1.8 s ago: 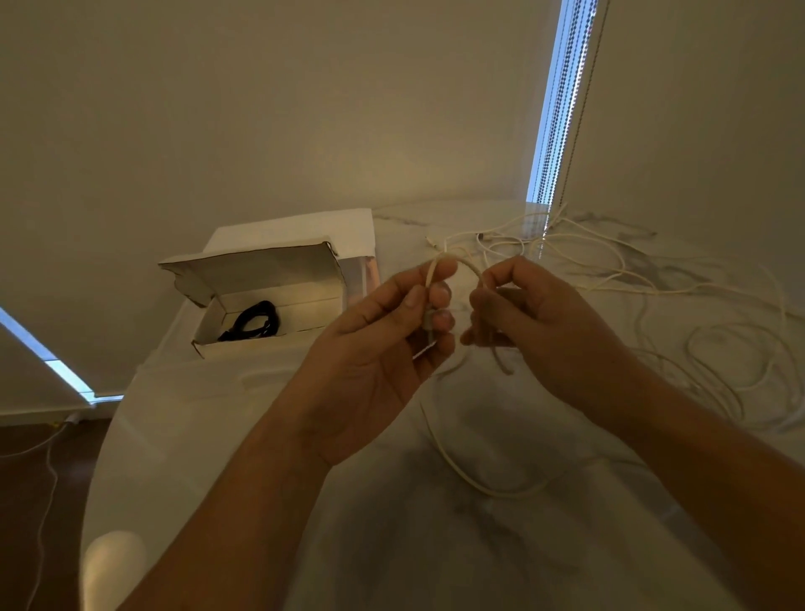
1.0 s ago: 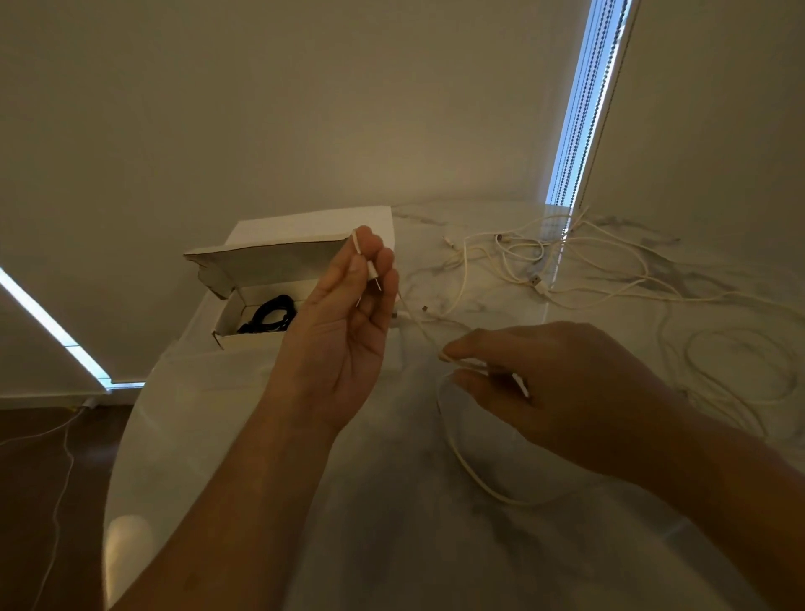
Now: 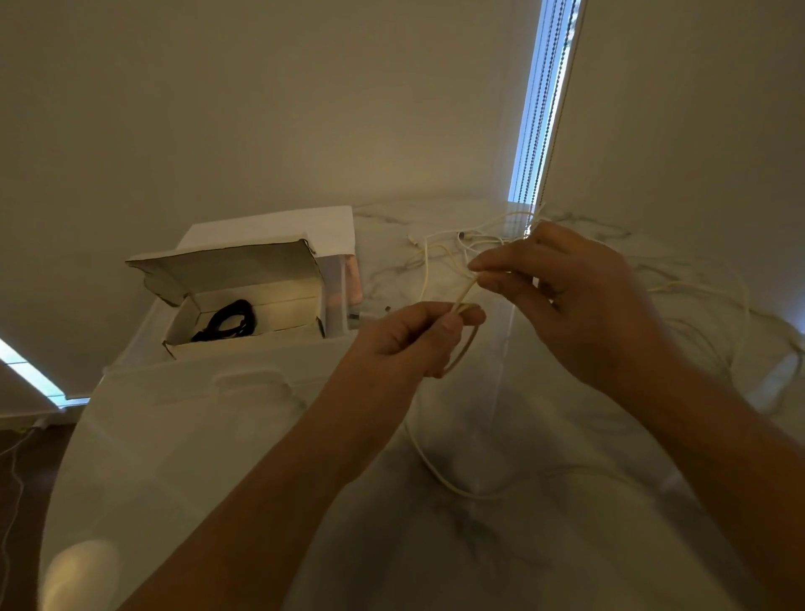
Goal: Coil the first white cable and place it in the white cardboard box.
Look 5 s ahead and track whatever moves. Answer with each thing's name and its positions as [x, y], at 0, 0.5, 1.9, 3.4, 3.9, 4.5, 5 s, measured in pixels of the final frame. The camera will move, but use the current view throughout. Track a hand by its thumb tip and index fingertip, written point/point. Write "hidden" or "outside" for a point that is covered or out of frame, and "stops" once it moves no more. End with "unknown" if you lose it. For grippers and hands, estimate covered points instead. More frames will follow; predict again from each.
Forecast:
cream-white charging cable: [463, 302] [432, 268] [455, 307] [453, 306] [450, 304] [408, 257] [391, 278]
left hand: [453, 314]/[482, 316] [398, 253]/[422, 242] [424, 283]/[457, 293] [465, 315]/[480, 322] [418, 276]/[451, 287] [356, 234]/[399, 221] [380, 258]/[399, 237]
right hand: [490, 275]/[477, 259] [469, 298]/[461, 300] [485, 283]/[488, 294] [479, 296]/[482, 291] [487, 290]/[493, 296] [472, 319]/[483, 331] [433, 359]/[431, 356]

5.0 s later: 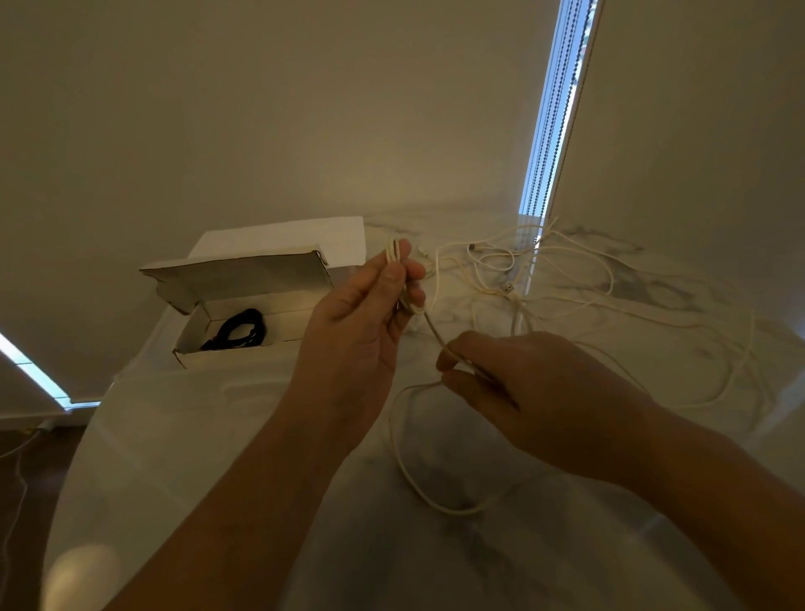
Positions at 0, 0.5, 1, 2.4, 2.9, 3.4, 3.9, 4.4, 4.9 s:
cream-white charging cable: [405, 292] [450, 304] [475, 318] [398, 279] [475, 348] [465, 326] [406, 270] [403, 286] [459, 316]
left hand: [394, 272]/[413, 251] [449, 310]/[468, 330] [481, 322]/[501, 334] [393, 273]/[418, 264] [470, 309]/[478, 357] [431, 288]/[470, 299] [355, 243]/[400, 233] [389, 266]/[412, 251] [459, 323]/[477, 330]
right hand: [446, 376]/[443, 372] [468, 356]/[474, 354] [509, 295]/[501, 291] [443, 375]/[428, 372] [509, 303]/[504, 293] [517, 290]/[501, 301] [500, 306]/[480, 323] [438, 382]/[414, 362] [487, 344]/[488, 338]

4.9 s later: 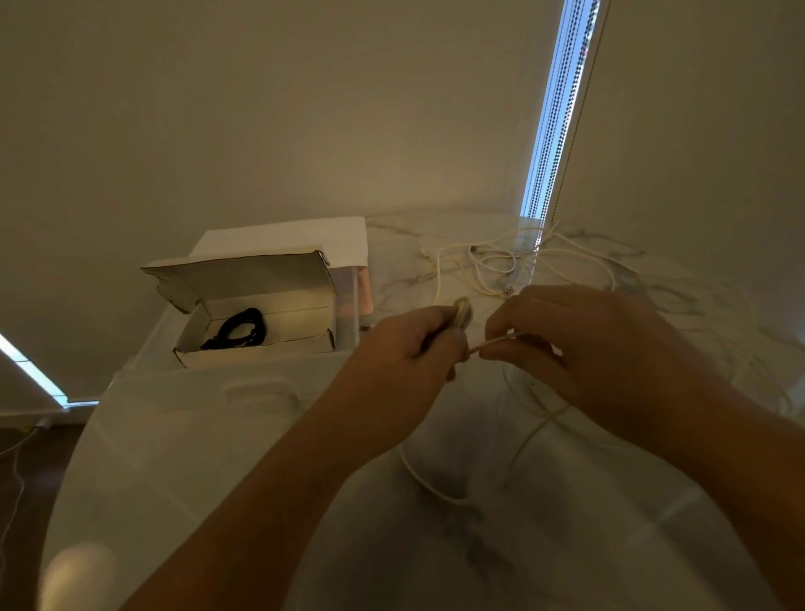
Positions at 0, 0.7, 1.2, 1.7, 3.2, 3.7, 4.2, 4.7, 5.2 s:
cream-white charging cable: [462, 317] [463, 326] [418, 276] [393, 290] [486, 336] [417, 274] [386, 287] [450, 331] [466, 352]
left hand: [461, 324]/[478, 332] [433, 285]/[473, 297] [370, 249]/[414, 242] [379, 268]/[402, 257] [453, 295]/[495, 315] [361, 243]/[411, 236] [361, 261]/[380, 249] [447, 316]/[477, 330] [476, 330]/[486, 355]
right hand: [489, 345]/[491, 339] [524, 282]/[523, 297] [481, 327]/[453, 309] [442, 390]/[412, 355] [513, 295]/[524, 310] [482, 346]/[475, 367] [425, 405]/[407, 382] [467, 336]/[466, 333] [504, 299]/[495, 300]

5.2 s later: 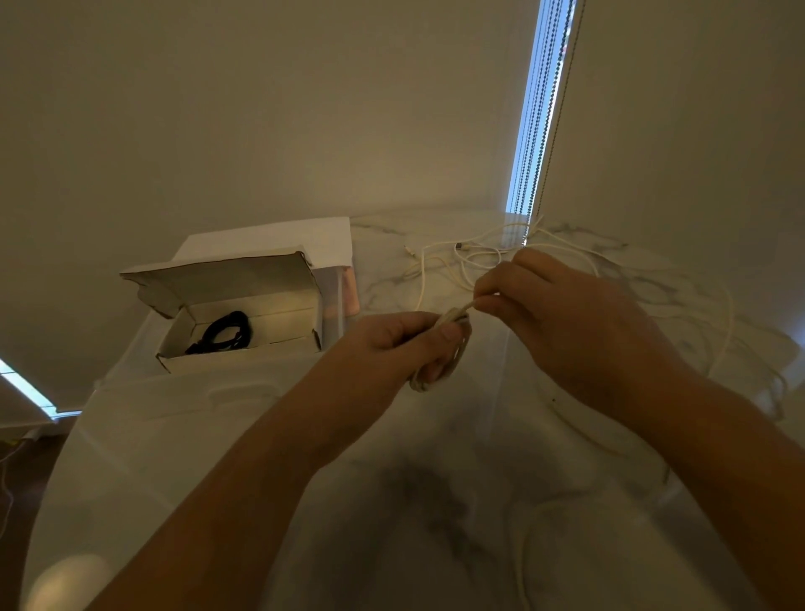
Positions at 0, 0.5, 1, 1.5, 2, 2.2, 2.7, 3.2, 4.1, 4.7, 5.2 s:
cream-white charging cable: [448, 348] [441, 326] [380, 290] [355, 290] [423, 308] [443, 337] [450, 331] [389, 298] [463, 328] [468, 339] [435, 322]
left hand: [457, 326]/[468, 350] [412, 288]/[455, 302] [339, 265]/[374, 262] [335, 267]/[352, 259] [429, 307]/[445, 328] [436, 329]/[466, 339] [459, 326]/[468, 357] [375, 278]/[404, 277] [435, 314]/[457, 311] [445, 323]/[468, 315] [415, 301]/[437, 287]
right hand: [483, 294]/[476, 295] [480, 303]/[469, 305] [432, 360]/[409, 318] [410, 392]/[404, 381] [432, 352]/[433, 362] [472, 297]/[467, 319] [477, 318]/[485, 318] [518, 299]/[508, 308] [508, 294]/[496, 280] [478, 296]/[455, 312] [488, 314]/[484, 313]

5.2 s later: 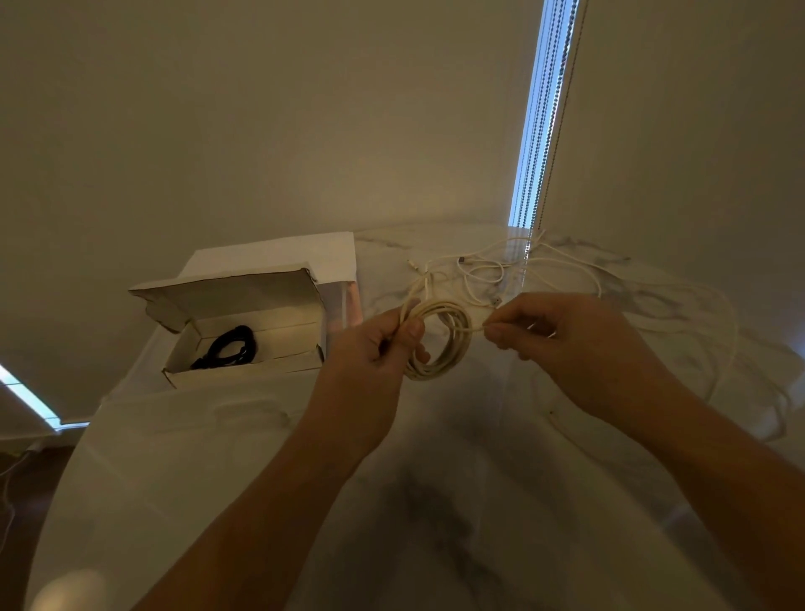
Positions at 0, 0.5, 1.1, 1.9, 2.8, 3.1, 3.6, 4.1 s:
cream-white charging cable: [438, 339] [451, 351] [470, 352] [463, 311] [452, 315] [441, 312] [420, 295] [415, 298]
left hand: [419, 318]/[439, 304] [431, 333]/[450, 325] [450, 347]/[467, 325] [427, 319]/[447, 292] [426, 316]/[436, 285] [420, 315]/[424, 282] [401, 304]/[405, 275] [414, 312]/[391, 277]
right hand: [491, 330]/[487, 329] [559, 261]/[556, 260] [602, 241]/[599, 242] [505, 308]/[491, 310] [465, 348]/[449, 338] [461, 366]/[462, 346] [450, 359]/[448, 332] [454, 329]/[450, 313]

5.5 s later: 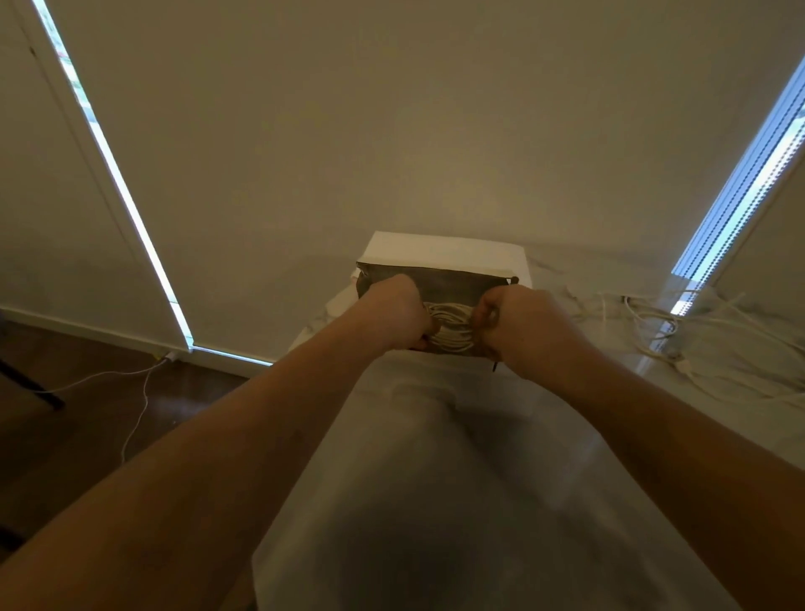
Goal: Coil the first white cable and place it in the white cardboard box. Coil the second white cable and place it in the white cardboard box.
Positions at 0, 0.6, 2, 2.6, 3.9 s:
cream-white charging cable: [448, 326] [450, 335] [459, 338] stops
thin white charging cable: [774, 393] [774, 393] outside outside [600, 381]
left hand: [436, 327]/[423, 328] [436, 340]/[417, 327] [692, 380]/[669, 380] [684, 390]/[683, 328] [608, 291]/[632, 276]
right hand: [483, 334]/[475, 329] [485, 328]/[480, 325] [717, 390]/[716, 386] [688, 412]/[683, 397] [670, 399]/[641, 387]

